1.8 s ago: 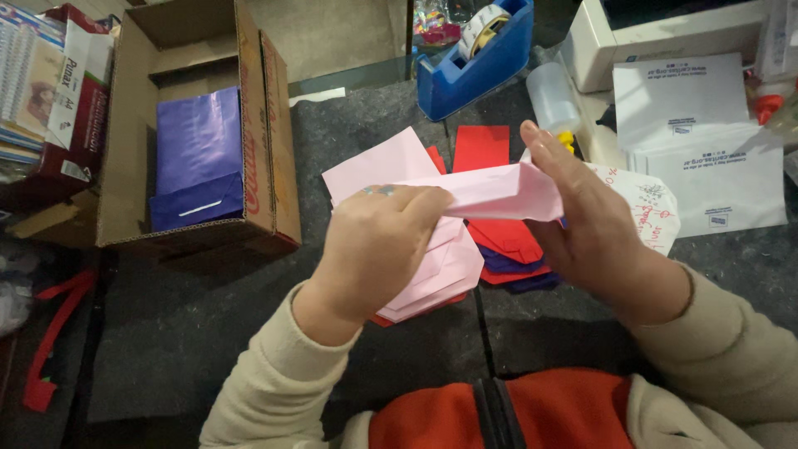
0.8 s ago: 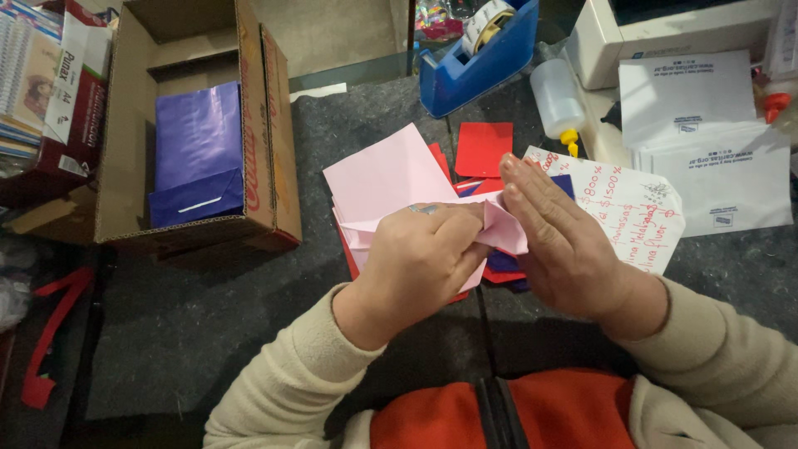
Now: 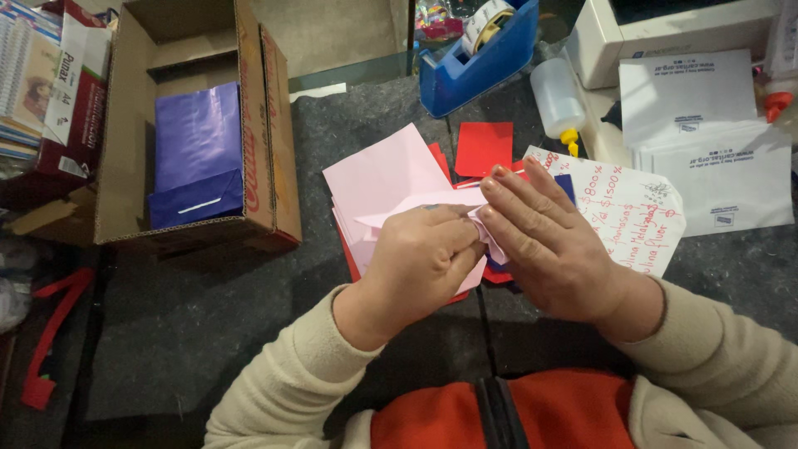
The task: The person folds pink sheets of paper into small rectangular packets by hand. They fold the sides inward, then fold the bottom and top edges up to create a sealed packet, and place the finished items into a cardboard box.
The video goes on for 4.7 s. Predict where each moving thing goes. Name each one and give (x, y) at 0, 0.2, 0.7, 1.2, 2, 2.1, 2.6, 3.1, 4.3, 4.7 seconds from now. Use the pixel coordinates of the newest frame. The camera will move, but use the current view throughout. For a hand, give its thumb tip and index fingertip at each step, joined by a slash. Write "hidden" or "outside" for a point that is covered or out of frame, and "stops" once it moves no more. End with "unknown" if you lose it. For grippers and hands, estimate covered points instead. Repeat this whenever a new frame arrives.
pink folded paper bag: (455, 198) (446, 197) (459, 197) (476, 200) (476, 197) (482, 205) (494, 208) (505, 219) (499, 209) (491, 210)
left hand: (483, 243)/(473, 248) (490, 257)/(484, 254) (493, 245)/(473, 245) (502, 258)/(494, 253) (489, 253)/(497, 235) (488, 261)/(503, 235) (474, 227)/(480, 209) (424, 223)/(422, 212) (422, 215)/(425, 185) (403, 193)/(394, 189)
right hand: (501, 243)/(481, 209) (487, 256)/(469, 211) (500, 245)/(486, 208) (518, 254)/(503, 241) (496, 274)/(500, 220) (518, 240)/(501, 213) (542, 214)/(529, 206) (573, 175)/(558, 176) (581, 146)/(565, 145) (572, 153)/(561, 155)

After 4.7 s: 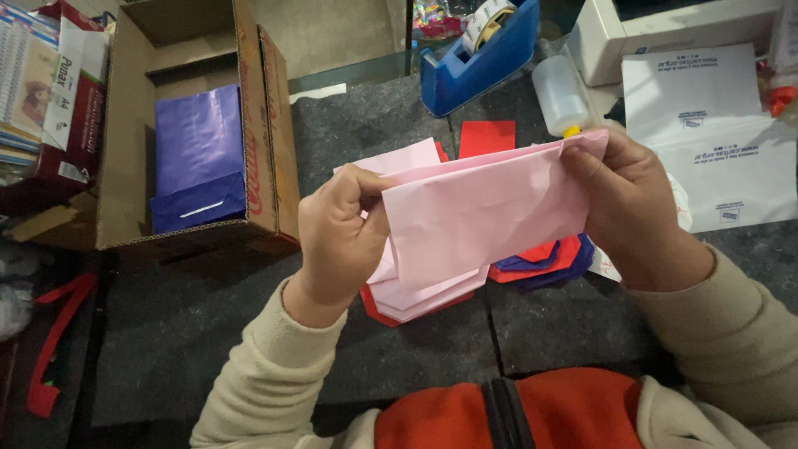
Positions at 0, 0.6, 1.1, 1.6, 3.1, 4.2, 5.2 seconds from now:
pink folded paper bag: (490, 207) (489, 221) (457, 224) (439, 212) (442, 206) (443, 211) (446, 175)
left hand: (401, 192)/(393, 188) (417, 254)/(403, 251) (460, 289)/(464, 267) (436, 282)/(456, 252) (460, 333)/(460, 249) (417, 251)/(386, 214) (384, 241)/(401, 230)
right hand: (571, 149)/(560, 151) (552, 200)/(549, 173) (507, 204)/(508, 193) (522, 198)/(492, 174) (474, 268)/(479, 200) (484, 166)/(495, 143) (519, 128)/(518, 129)

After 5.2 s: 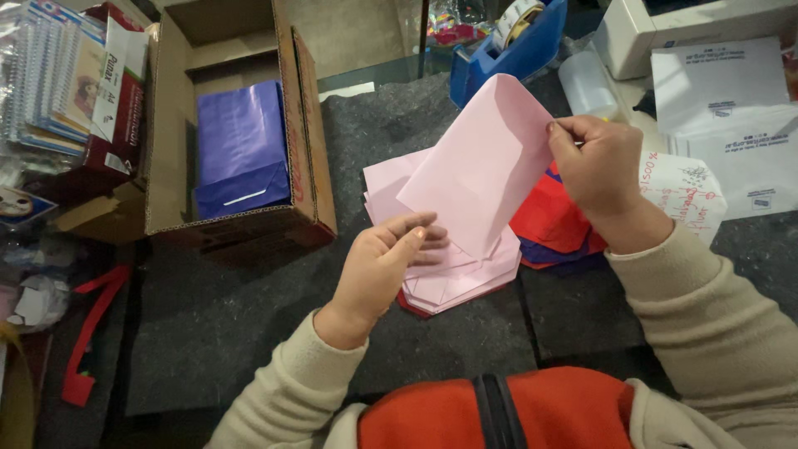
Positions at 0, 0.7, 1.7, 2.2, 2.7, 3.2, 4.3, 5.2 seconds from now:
pink folded paper bag: (480, 168) (483, 167) (431, 206) (439, 223) (441, 234) (427, 246) (411, 269) (413, 273)
left hand: (419, 232)/(434, 221) (415, 232)/(434, 233) (379, 233)/(392, 217) (355, 285)/(395, 237) (464, 258)/(480, 190) (463, 255)/(477, 195) (460, 255)/(476, 200) (458, 257)/(476, 208)
right hand: (553, 124)/(551, 125) (554, 123)/(554, 124) (509, 205)/(505, 159) (518, 210)/(512, 171) (503, 225)/(499, 185) (493, 233)/(469, 179) (488, 232)/(464, 174) (504, 227)/(478, 199)

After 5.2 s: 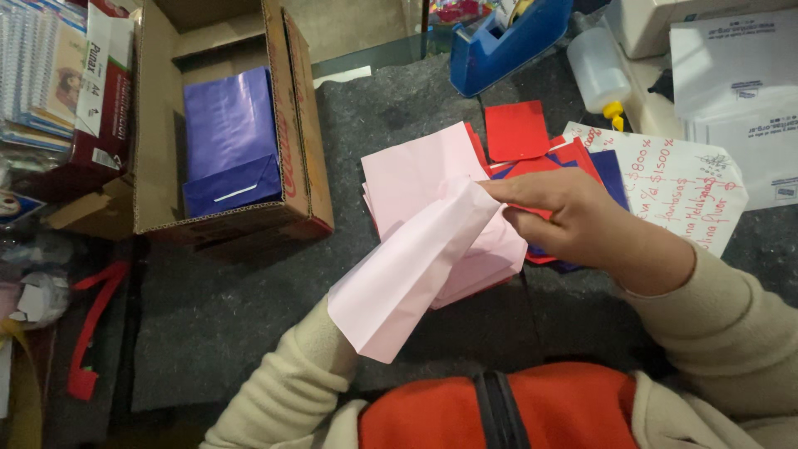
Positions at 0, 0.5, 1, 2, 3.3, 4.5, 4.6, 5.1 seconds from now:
pink folded paper bag: (414, 268) (413, 269) (412, 270) (419, 263) (440, 226) (449, 191) stops
left hand: (460, 252)/(479, 198) (455, 266)/(476, 214) (454, 252)/(476, 203) (462, 257)/(485, 213) (459, 249)/(477, 212) (381, 200)/(397, 203) stops
right hand: (510, 217)/(482, 188) (493, 202)/(482, 189) (489, 205)/(480, 193) (495, 195)/(497, 197) (533, 157)/(525, 163) (545, 145)/(558, 141) (541, 146)/(547, 135) (548, 167)/(540, 155)

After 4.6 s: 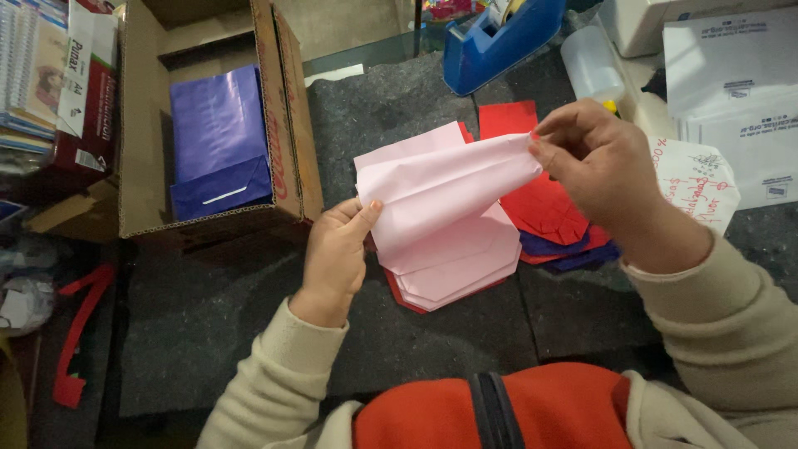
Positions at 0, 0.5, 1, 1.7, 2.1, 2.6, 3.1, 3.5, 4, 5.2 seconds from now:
pink folded paper bag: (444, 191) (448, 194) (456, 183) (454, 197) (451, 200) (445, 212) stops
left hand: (374, 200)/(392, 201) (375, 200)/(391, 201) (371, 211)/(372, 184) (378, 218)/(385, 202) (373, 216)/(379, 208) (372, 231)/(374, 222) (372, 236)/(376, 230) (371, 238)/(375, 229) (372, 237)/(377, 230) (391, 261)/(375, 218)
right hand: (535, 146)/(541, 134) (541, 166)/(534, 155) (553, 154)/(548, 146) (555, 162)/(551, 156) (548, 160)/(549, 157) (558, 176)/(543, 164) (531, 235)/(526, 193) (527, 223)/(532, 197) (524, 220)/(529, 197) (529, 208)/(541, 195)

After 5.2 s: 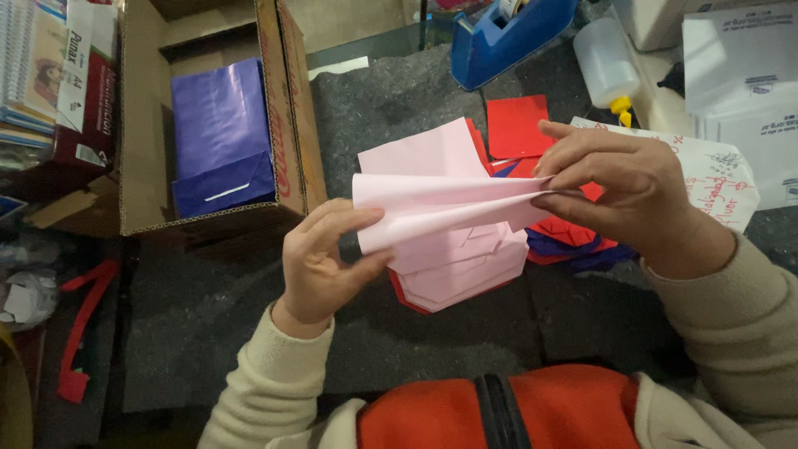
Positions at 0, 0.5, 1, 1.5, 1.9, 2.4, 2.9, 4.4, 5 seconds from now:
pink folded paper bag: (451, 208) (447, 203) (452, 206) (428, 173) (425, 175) (476, 233) (471, 240) (450, 150) (447, 164)
left hand: (396, 257)/(380, 213) (371, 225)/(367, 221) (378, 218)/(373, 180) (395, 276)/(300, 206) (447, 240)/(446, 214) (447, 244)/(455, 237) (443, 246)/(452, 237) (450, 258)/(436, 190) (422, 226)/(436, 217)
right hand: (538, 204)/(551, 191) (535, 212)/(550, 202) (527, 214)/(544, 199) (517, 206)/(527, 186) (498, 222)/(498, 206) (489, 239)/(476, 203) (500, 235)/(486, 210) (505, 199)/(517, 182) (500, 233)/(482, 193)

